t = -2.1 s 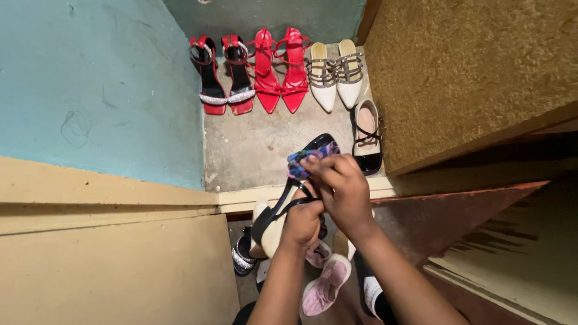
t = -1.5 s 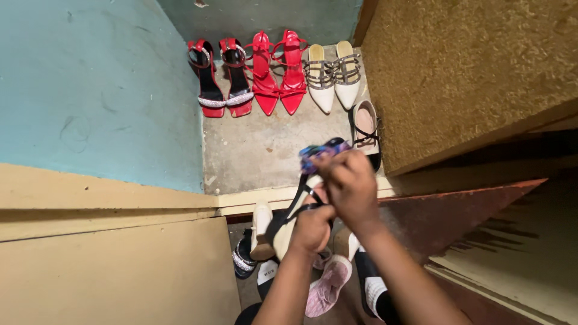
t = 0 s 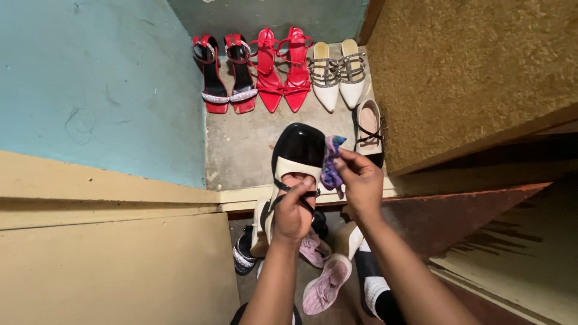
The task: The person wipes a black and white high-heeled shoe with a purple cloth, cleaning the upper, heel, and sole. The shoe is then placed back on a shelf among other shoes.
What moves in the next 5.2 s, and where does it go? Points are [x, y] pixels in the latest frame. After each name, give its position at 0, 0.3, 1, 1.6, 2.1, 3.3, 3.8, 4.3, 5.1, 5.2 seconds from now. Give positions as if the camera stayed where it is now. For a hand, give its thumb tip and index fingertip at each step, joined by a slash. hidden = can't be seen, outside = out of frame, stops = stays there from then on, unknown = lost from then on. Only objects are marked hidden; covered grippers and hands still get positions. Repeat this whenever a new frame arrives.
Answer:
black and white strappy shoe: [294, 174] [284, 168] [267, 163] [280, 163] [284, 163] [276, 159] [280, 159] [298, 172] [278, 169] [280, 171]
purple patterned cloth: [332, 163] [315, 182] [310, 186] [319, 172] [301, 173] [304, 190] [315, 218] [353, 160] [309, 160] [305, 162]
left hand: [306, 184]/[303, 168] [267, 168]/[284, 150] [220, 171]/[259, 143] [226, 169]/[275, 135] [237, 171]/[284, 166] [218, 169]/[265, 141] [221, 169]/[270, 141] [299, 164]/[316, 150] [292, 163]/[277, 154] [296, 164]/[281, 154]
right hand: [338, 160]/[336, 150] [318, 180]/[316, 172] [318, 181]/[316, 175] [324, 177]/[320, 164] [302, 188]/[297, 179] [305, 191]/[306, 185] [317, 210]/[313, 204] [372, 153]/[356, 142] [385, 142]/[387, 143] [364, 150]/[365, 149]

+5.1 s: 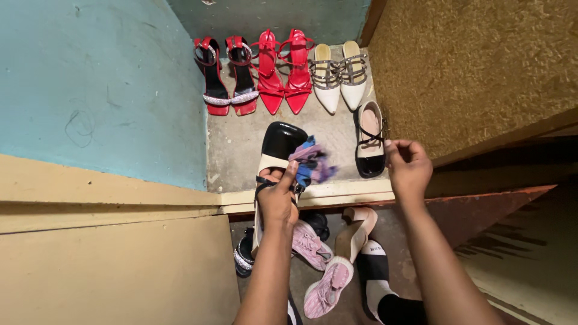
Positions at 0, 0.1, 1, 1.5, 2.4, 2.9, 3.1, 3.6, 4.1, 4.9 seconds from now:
black and white strappy shoe: [279, 172] [281, 173] [286, 179] [286, 184] [290, 181] [288, 187] [290, 187] [288, 189] [285, 190] [296, 187]
purple patterned cloth: [311, 162] [306, 164] [338, 168] [334, 159] [336, 163] [336, 170] [335, 170] [341, 171] [329, 185] [343, 172]
left hand: [293, 166]/[278, 156] [297, 166]/[283, 156] [304, 163]/[301, 159] [318, 166]/[309, 165] [317, 167]/[306, 163] [316, 170]/[312, 166] [313, 167]/[315, 175] [315, 169]/[313, 168] [313, 171]/[311, 174] [336, 177]/[320, 173]
right hand: [387, 145]/[389, 146] [365, 152]/[366, 151] [360, 154]/[348, 145] [355, 159]/[339, 155] [368, 153]/[357, 155] [358, 151]/[343, 147] [348, 160]/[337, 150] [388, 140]/[391, 132] [336, 183]/[342, 171] [346, 164]/[355, 160]

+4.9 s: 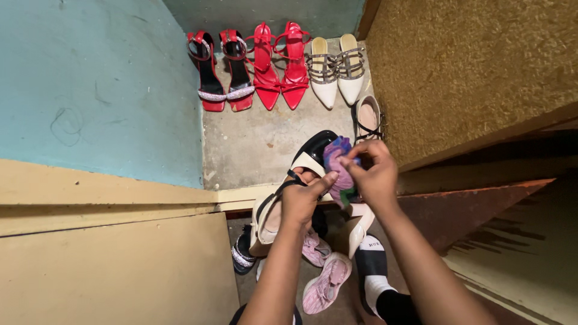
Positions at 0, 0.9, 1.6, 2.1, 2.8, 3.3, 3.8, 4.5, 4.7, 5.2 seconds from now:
black and white strappy shoe: [292, 185] [287, 188] [288, 182] [292, 176] [309, 165] [293, 162] [299, 159] [318, 173] [309, 161] [313, 173]
purple patterned cloth: [340, 169] [330, 178] [329, 162] [330, 162] [348, 147] [323, 165] [334, 161] [363, 141] [349, 153] [365, 147]
left hand: [332, 174]/[317, 170] [320, 174]/[317, 173] [319, 167]/[309, 166] [322, 180]/[307, 160] [283, 167]/[310, 157] [251, 168]/[290, 150] [250, 166]/[296, 149] [326, 176]/[335, 168] [281, 169]/[320, 159] [343, 188]/[338, 167]
right hand: [343, 161]/[352, 157] [337, 181]/[329, 142] [338, 169]/[342, 157] [337, 164]/[337, 158] [349, 153]/[352, 143] [321, 177]/[325, 168] [329, 169]/[335, 159] [363, 147]/[369, 134] [346, 156]/[346, 149] [363, 148]/[366, 143]

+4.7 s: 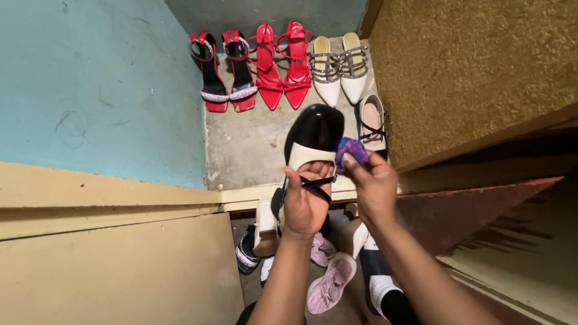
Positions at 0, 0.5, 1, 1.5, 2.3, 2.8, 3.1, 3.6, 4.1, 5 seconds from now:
black and white strappy shoe: [311, 162] [314, 173] [309, 190] [315, 180] [310, 165] [310, 176] [312, 177] [325, 180] [297, 166] [291, 211]
purple patterned cloth: [350, 153] [367, 147] [362, 144] [377, 139] [347, 147] [335, 155] [333, 160] [361, 145] [332, 171] [319, 184]
left hand: [282, 170]/[321, 159] [345, 189]/[340, 167] [358, 201]/[350, 173] [347, 199]/[341, 174] [326, 188]/[317, 150] [335, 199]/[333, 173] [343, 193]/[341, 170] [350, 203]/[349, 174] [295, 168]/[291, 168] [325, 203]/[333, 191]
right hand: [348, 157]/[348, 149] [364, 148]/[367, 143] [365, 153]/[370, 137] [375, 144]/[383, 132] [351, 156]/[350, 141] [338, 157]/[341, 144] [336, 170]/[334, 145] [362, 150]/[368, 136] [331, 173]/[332, 168] [329, 188]/[312, 177]

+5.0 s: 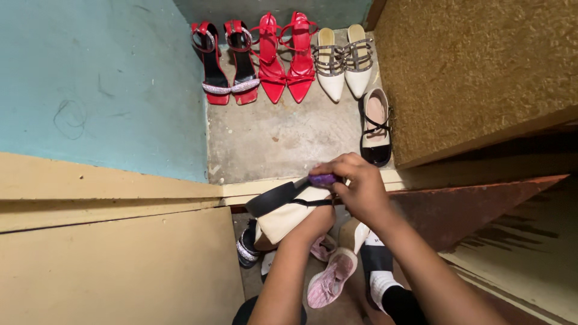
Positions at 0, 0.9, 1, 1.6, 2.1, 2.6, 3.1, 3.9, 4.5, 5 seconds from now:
black and white strappy shoe: [294, 206] [324, 157] [318, 173] [331, 190] [323, 186] [310, 186] [324, 189] [324, 180] [344, 178] [313, 183]
purple patterned cloth: [323, 179] [354, 151] [341, 165] [353, 150] [334, 160] [330, 185] [338, 174] [332, 180] [379, 144] [330, 175]
left hand: [328, 198]/[337, 186] [344, 177]/[327, 162] [298, 154]/[310, 161] [323, 159]/[324, 160] [320, 158]/[323, 148] [309, 164]/[313, 152] [319, 160]/[325, 150] [303, 155]/[316, 142] [334, 177]/[331, 153] [284, 155]/[303, 154]
right hand: [333, 183]/[317, 171] [351, 158]/[349, 148] [337, 169]/[336, 157] [349, 157]/[358, 136] [336, 171]/[333, 154] [339, 195]/[329, 178] [344, 180]/[339, 169] [337, 189]/[334, 173] [379, 144]/[375, 133] [335, 186]/[330, 173]

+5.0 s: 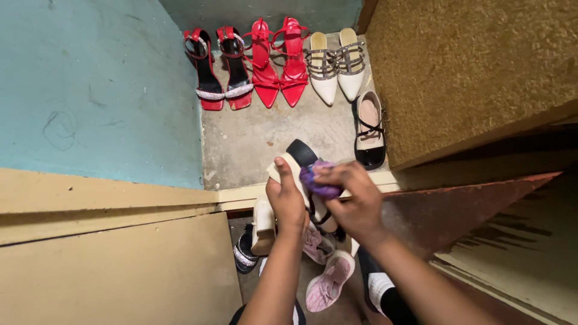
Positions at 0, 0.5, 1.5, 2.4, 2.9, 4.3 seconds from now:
black and white strappy shoe: [305, 188] [322, 200] [326, 219] [326, 207] [322, 214] [320, 192]
purple patterned cloth: [321, 180] [328, 175] [342, 178] [346, 163] [326, 167] [331, 160]
left hand: [276, 161]/[295, 159] [309, 165]/[321, 174] [335, 187]/[339, 197] [329, 172]/[328, 184] [309, 164]/[317, 178] [299, 162]/[314, 159]
right hand: [326, 191]/[320, 178] [336, 176]/[327, 165] [339, 189]/[330, 181] [347, 168]/[342, 154] [329, 177]/[320, 163] [336, 163]/[330, 147]

